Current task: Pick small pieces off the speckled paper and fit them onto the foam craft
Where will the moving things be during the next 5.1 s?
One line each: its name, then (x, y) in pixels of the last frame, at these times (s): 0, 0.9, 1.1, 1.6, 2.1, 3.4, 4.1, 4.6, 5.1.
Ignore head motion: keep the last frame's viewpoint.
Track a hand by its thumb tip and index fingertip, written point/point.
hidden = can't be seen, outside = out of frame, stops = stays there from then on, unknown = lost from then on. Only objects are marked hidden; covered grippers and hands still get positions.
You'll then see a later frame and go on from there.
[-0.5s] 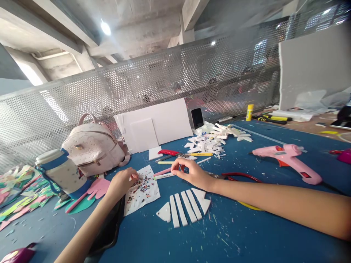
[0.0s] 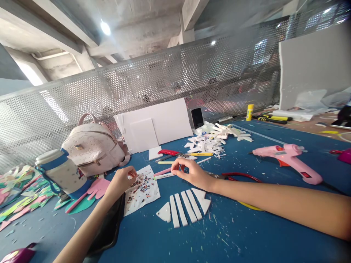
left hand: (135, 177)/(136, 178) (135, 177)/(137, 177) (137, 176)/(137, 178) (137, 179)/(140, 181) (138, 179)/(140, 181) (160, 182)/(162, 181) (164, 183)/(164, 183) stops
right hand: (173, 171)/(174, 173) (173, 171)/(173, 173) (173, 171)/(173, 173) (174, 171)/(173, 173) (173, 171)/(173, 173) (173, 177)/(174, 179) (176, 182)/(176, 184) stops

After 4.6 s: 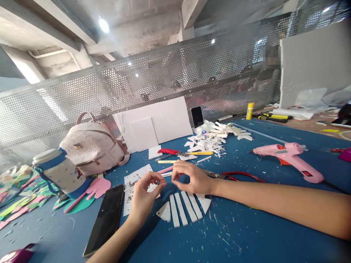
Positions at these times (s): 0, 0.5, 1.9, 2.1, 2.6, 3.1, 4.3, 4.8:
left hand: (163, 183)/(163, 182) (164, 183)/(163, 182) (167, 184)/(168, 185) (166, 184)/(168, 184) (168, 186)/(166, 183) (174, 192)/(174, 193) (150, 172)/(151, 173) (139, 177)/(139, 178)
right hand: (176, 181)/(176, 183) (176, 182)/(176, 184) (175, 184)/(176, 185) (175, 183)/(176, 184) (175, 185)/(173, 185) (175, 170)/(175, 171) (172, 178)/(170, 180) (173, 176)/(168, 177)

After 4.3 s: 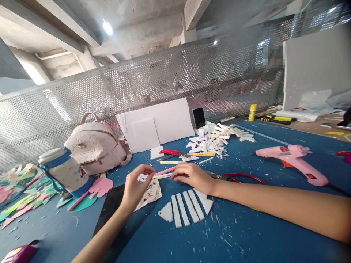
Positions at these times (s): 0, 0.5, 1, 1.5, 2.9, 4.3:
left hand: (152, 173)/(153, 173) (140, 177)/(141, 179) (143, 178)/(144, 180) (145, 181)/(145, 179) (135, 172)/(136, 173) (137, 181)/(136, 183)

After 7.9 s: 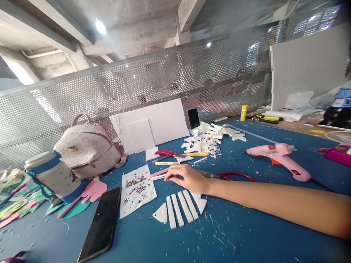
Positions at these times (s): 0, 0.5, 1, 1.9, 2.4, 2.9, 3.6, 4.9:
right hand: (170, 179)/(166, 182) (169, 180)/(165, 182) (169, 178)/(169, 181) (172, 183)/(172, 184) (172, 183)/(172, 184) (172, 183)/(172, 185) (172, 182)/(172, 185) (170, 189)/(169, 188)

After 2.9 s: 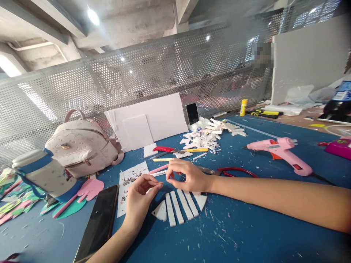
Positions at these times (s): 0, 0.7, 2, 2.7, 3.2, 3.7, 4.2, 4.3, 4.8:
left hand: (161, 184)/(155, 183) (161, 184)/(156, 184) (165, 187)/(164, 192) (176, 205)/(176, 210) (169, 191)/(169, 197) (163, 186)/(165, 189) (131, 175)/(130, 177) (132, 179)/(132, 182) (132, 182)/(133, 184)
right hand: (171, 180)/(171, 182) (171, 180)/(171, 182) (169, 186)/(168, 186) (173, 168)/(171, 169) (172, 175)/(164, 175) (166, 180)/(168, 182) (169, 172)/(169, 173) stops

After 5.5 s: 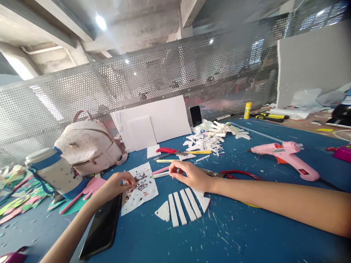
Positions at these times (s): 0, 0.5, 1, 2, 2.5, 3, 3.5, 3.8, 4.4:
left hand: (135, 185)/(135, 188) (135, 184)/(136, 187) (135, 185)/(136, 188) (141, 176)/(141, 174) (161, 183)/(157, 178) (157, 180)/(153, 175) stops

